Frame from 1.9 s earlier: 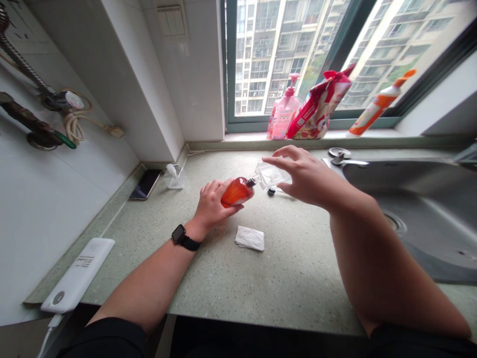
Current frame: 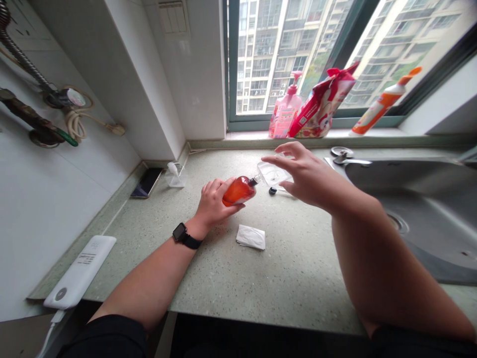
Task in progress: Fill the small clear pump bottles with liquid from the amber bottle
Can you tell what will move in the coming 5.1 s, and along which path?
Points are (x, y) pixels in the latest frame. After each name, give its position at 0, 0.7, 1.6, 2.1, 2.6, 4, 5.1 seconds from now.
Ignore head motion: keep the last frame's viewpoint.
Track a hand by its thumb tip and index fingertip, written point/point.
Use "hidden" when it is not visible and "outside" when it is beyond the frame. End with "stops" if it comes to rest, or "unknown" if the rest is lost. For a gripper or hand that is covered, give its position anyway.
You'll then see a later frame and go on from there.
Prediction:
small clear square bottle: (274, 173) (274, 173) (271, 172) (269, 170) (268, 169) (264, 169) (263, 171)
left hand: (244, 206)/(236, 180) (244, 206)/(236, 180) (244, 206)/(235, 180) (245, 205)/(235, 179) (246, 205)/(235, 178) (251, 211)/(240, 183) (252, 212)/(241, 185)
right hand: (283, 179)/(260, 161) (280, 180)/(260, 161) (279, 178)/(257, 162) (276, 178)/(256, 161) (279, 176)/(255, 161) (281, 179)/(251, 160) (280, 179)/(248, 165)

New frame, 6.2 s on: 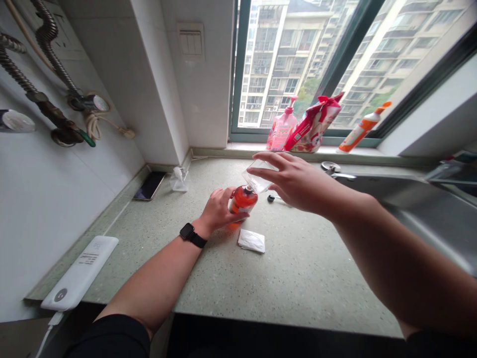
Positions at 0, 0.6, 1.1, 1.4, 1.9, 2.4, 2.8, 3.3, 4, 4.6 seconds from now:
small clear square bottle: (257, 177) (252, 177) (249, 176) (248, 177) (245, 177) (243, 177) (241, 178) (240, 178) (241, 178) (253, 177)
right hand: (272, 182)/(247, 173) (268, 180)/(241, 173) (265, 178)/(237, 174) (265, 178)/(237, 174) (264, 177)/(235, 174) (260, 178)/(233, 176) (258, 178)/(231, 177) (260, 178)/(231, 177) (258, 177)/(231, 178) (263, 185)/(244, 170)

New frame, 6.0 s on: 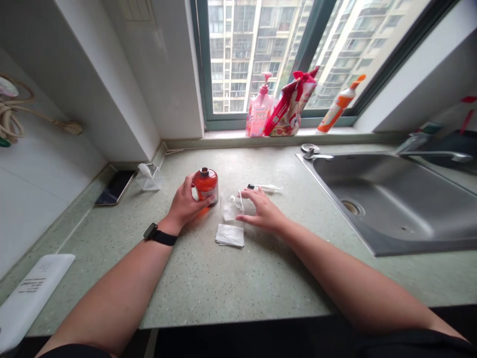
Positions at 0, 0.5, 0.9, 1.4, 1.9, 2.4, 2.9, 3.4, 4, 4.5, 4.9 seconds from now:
white pump head with tube: (270, 189) (271, 189) (272, 188) (265, 185) (259, 188) (261, 188) (266, 187) (251, 199) (249, 201) (243, 200) (243, 198)
left hand: (215, 198)/(201, 175) (206, 191)/(192, 170) (220, 208)/(216, 189) (228, 216)/(224, 187) (227, 217)/(225, 191) (227, 217)/(224, 192) (230, 217)/(222, 193) (232, 220)/(225, 193) stops
right hand: (237, 218)/(235, 198) (255, 192)/(255, 179) (269, 194)/(269, 185) (262, 189)/(261, 183) (254, 196)/(261, 190) (255, 196)/(259, 190) (260, 196)/(260, 188) (242, 208)/(240, 200) (241, 211)/(236, 197) (241, 206)/(234, 199) (249, 204)/(243, 201)

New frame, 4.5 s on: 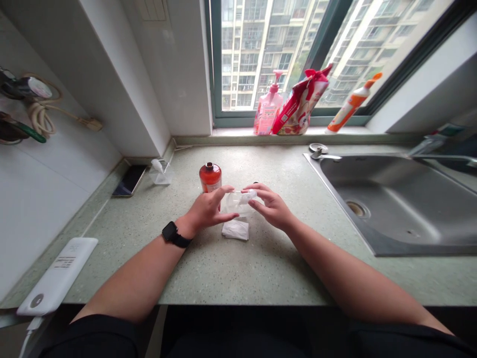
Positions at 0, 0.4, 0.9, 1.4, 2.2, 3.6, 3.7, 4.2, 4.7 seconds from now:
small clear square bottle: (235, 204) (236, 202) (237, 202) (240, 203) (233, 208) (152, 192) (152, 192) (148, 191) (148, 191)
white pump head with tube: (250, 197) (250, 195) (247, 194) (246, 198) (253, 204) (147, 177) stops
left hand: (238, 216)/(232, 192) (236, 216)/(232, 191) (235, 215)/(231, 192) (235, 216)/(232, 192) (242, 221)/(237, 193) (159, 191)/(142, 185) (161, 192)/(145, 187) (165, 165)/(148, 153) (218, 192)/(205, 173)
right hand: (248, 202)/(241, 195) (254, 201)/(249, 198) (259, 200)/(249, 191) (256, 204)/(245, 192) (251, 207)/(246, 200) (256, 193)/(253, 180) (256, 191)/(252, 181) (258, 190)/(252, 187) (257, 195)/(253, 191)

